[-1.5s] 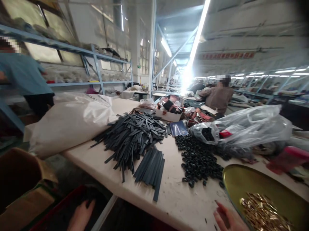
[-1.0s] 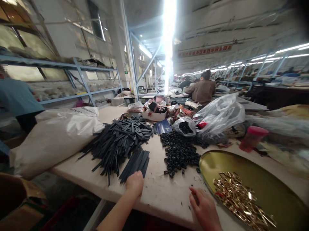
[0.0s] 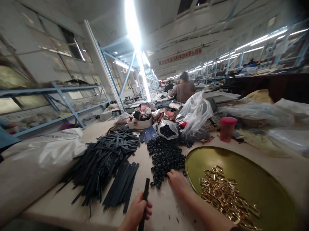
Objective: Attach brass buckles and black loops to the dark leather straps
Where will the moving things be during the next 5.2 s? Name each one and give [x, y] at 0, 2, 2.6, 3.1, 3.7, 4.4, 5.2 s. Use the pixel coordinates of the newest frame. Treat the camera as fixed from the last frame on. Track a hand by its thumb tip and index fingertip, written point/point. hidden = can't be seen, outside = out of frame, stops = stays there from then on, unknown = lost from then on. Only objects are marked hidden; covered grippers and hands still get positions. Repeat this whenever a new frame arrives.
dark leather strap: [145, 200] [177, 201] [170, 202] [165, 200] [174, 214] [178, 218] [177, 221]
brass buckle: hidden hidden [171, 204] [170, 204] [175, 203] [170, 216] [170, 218]
left hand: [146, 200]/[148, 196] [175, 202]/[176, 209] [170, 206]/[171, 207] [167, 201]/[167, 207] [171, 214]/[175, 222] [173, 216]/[174, 228] [173, 220]/[170, 228]
right hand: [169, 178]/[166, 177] [194, 173]/[193, 178] [167, 207]/[169, 205] [171, 216]/[169, 196] [176, 202]/[177, 199] [174, 214]/[175, 220] [171, 215]/[176, 215]

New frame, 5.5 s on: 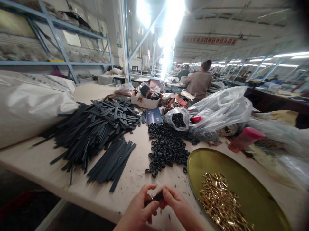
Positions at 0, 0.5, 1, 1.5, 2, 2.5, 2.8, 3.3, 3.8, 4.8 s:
dark leather strap: [154, 198] [144, 187] [155, 212] [162, 215] [158, 213] [168, 215] outside outside [166, 223] [150, 211]
dark leather strap: [123, 167] [123, 167] [123, 167] [123, 167] [123, 167] [123, 167] [123, 167] [123, 167] [123, 167] [146, 186]
brass buckle: [152, 198] [154, 202] [157, 206] [160, 211] [163, 208] [177, 209] [179, 226] outside [177, 224] hidden
small black loop: hidden [155, 177] [162, 207] [163, 210] [164, 212] [166, 215] outside hidden hidden hidden
left hand: [159, 201]/[157, 193] [147, 188]/[146, 194] [159, 211]/[160, 218] [161, 220]/[163, 208] [161, 212]/[157, 211] [170, 223]/[167, 219] outside outside outside [151, 184]/[146, 187]
right hand: [161, 188]/[158, 197] [160, 178]/[156, 181] [165, 201]/[160, 204] [167, 212]/[166, 215] [164, 210]/[163, 215] [168, 208]/[168, 201] [168, 227]/[168, 227] outside [169, 222]/[163, 219] [176, 193]/[169, 189]

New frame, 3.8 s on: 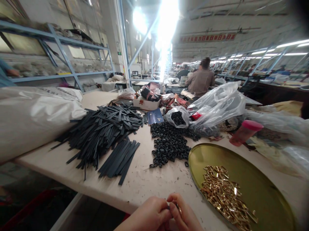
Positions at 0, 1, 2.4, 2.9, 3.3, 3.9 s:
dark leather strap: [168, 206] [158, 195] stops
dark leather strap: [129, 163] [149, 176] [171, 188] [169, 188] [170, 195] [172, 191]
brass buckle: [178, 207] hidden hidden hidden hidden [178, 189]
small black loop: hidden hidden [179, 173] [176, 186] [173, 195] [171, 192]
left hand: [171, 213]/[175, 229] [153, 171]/[149, 175] [171, 196]/[175, 198] [169, 192]/[172, 200] [171, 200]/[174, 210] [175, 194]/[176, 197]
right hand: [171, 204]/[166, 204] [176, 180]/[170, 179] [182, 172]/[179, 165] [179, 187]/[178, 183] [176, 196]/[174, 190] [185, 193]/[185, 196]

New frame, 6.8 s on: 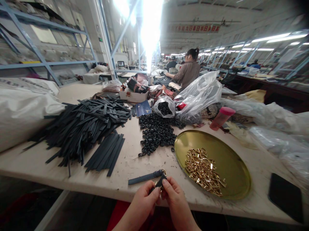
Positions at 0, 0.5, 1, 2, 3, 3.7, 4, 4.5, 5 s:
dark leather strap: [159, 184] [161, 183] [161, 185] [157, 181] [155, 156] [158, 164] [157, 166] [158, 173] [156, 191]
brass buckle: [156, 186] [157, 187] [157, 191] [153, 180] hidden hidden hidden [157, 172] [160, 188]
small black loop: hidden hidden hidden hidden [163, 149] [164, 160] [161, 162] hidden hidden
left hand: [163, 186]/[160, 195] [160, 187]/[158, 196] [161, 190]/[159, 198] [161, 182]/[159, 178] [155, 156]/[157, 160] [159, 164]/[161, 169] [158, 166]/[160, 172] [158, 177]/[160, 169] [158, 190]/[154, 190]
right hand: [163, 180]/[162, 187] [162, 180]/[162, 185] [163, 180]/[162, 185] [162, 176]/[160, 186] [165, 152]/[164, 151] [166, 157]/[166, 162] [163, 158]/[164, 163] [160, 168]/[161, 171] [162, 186]/[159, 190]

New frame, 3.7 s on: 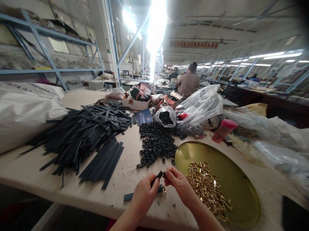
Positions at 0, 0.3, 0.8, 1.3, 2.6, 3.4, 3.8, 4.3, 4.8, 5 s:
dark leather strap: [157, 179] [156, 181] [156, 190] [153, 212] [160, 228] [158, 227] [148, 193] [138, 196] [140, 198] [140, 198]
dark leather strap: [113, 167] [113, 167] [113, 167] [113, 167] [113, 167] [113, 167] [113, 167] [116, 157] [124, 167] [145, 187]
brass buckle: hidden hidden [157, 189] [159, 207] [172, 222] [170, 220] [159, 193] hidden hidden hidden
small black loop: [164, 175] [161, 177] hidden hidden [158, 229] [158, 228] hidden hidden hidden hidden
left hand: [159, 179]/[160, 185] [157, 181]/[159, 189] [156, 194]/[159, 185] [156, 211]/[152, 210] outside/[162, 224] outside [149, 196]/[150, 208] [115, 165]/[115, 167] [124, 166]/[125, 163] [145, 185]/[144, 179]
right hand: [166, 171]/[166, 177] [162, 172]/[164, 178] [159, 185]/[160, 188] [161, 208]/[157, 211] [160, 226]/[161, 229] [161, 217]/[155, 218] [152, 191]/[148, 191] [151, 181]/[150, 183] [157, 199]/[154, 190] [155, 201]/[150, 204]

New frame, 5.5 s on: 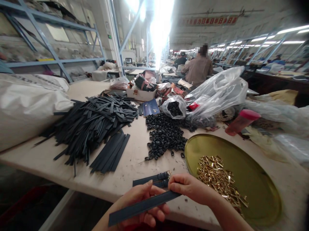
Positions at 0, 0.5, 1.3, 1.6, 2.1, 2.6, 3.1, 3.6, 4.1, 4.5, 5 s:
dark leather strap: [144, 206] [151, 186] [165, 191] [169, 202] [165, 220] [168, 206] [171, 213] [174, 192] [170, 187] [176, 185] [165, 195]
brass buckle: hidden hidden hidden hidden hidden hidden hidden hidden hidden [181, 188] [173, 198]
small black loop: [182, 155] [170, 150] [172, 187] [177, 198] [168, 202] [171, 208] [179, 212] [171, 198] [173, 196] [176, 195] [164, 209]
left hand: [157, 190]/[168, 196] [158, 183]/[163, 180] [164, 194]/[165, 200] [168, 202]/[172, 207] [170, 203]/[174, 212] [169, 204]/[171, 218] [170, 216]/[174, 210] unknown
right hand: [168, 186]/[171, 194] [171, 153]/[170, 154] [174, 185]/[169, 177] [176, 195]/[174, 189] [170, 196]/[164, 191] [172, 202]/[169, 196] [175, 205]/[173, 201] [175, 197]/[170, 193] [204, 159]/[200, 160] [183, 180]/[182, 185] [173, 206]/[173, 213]

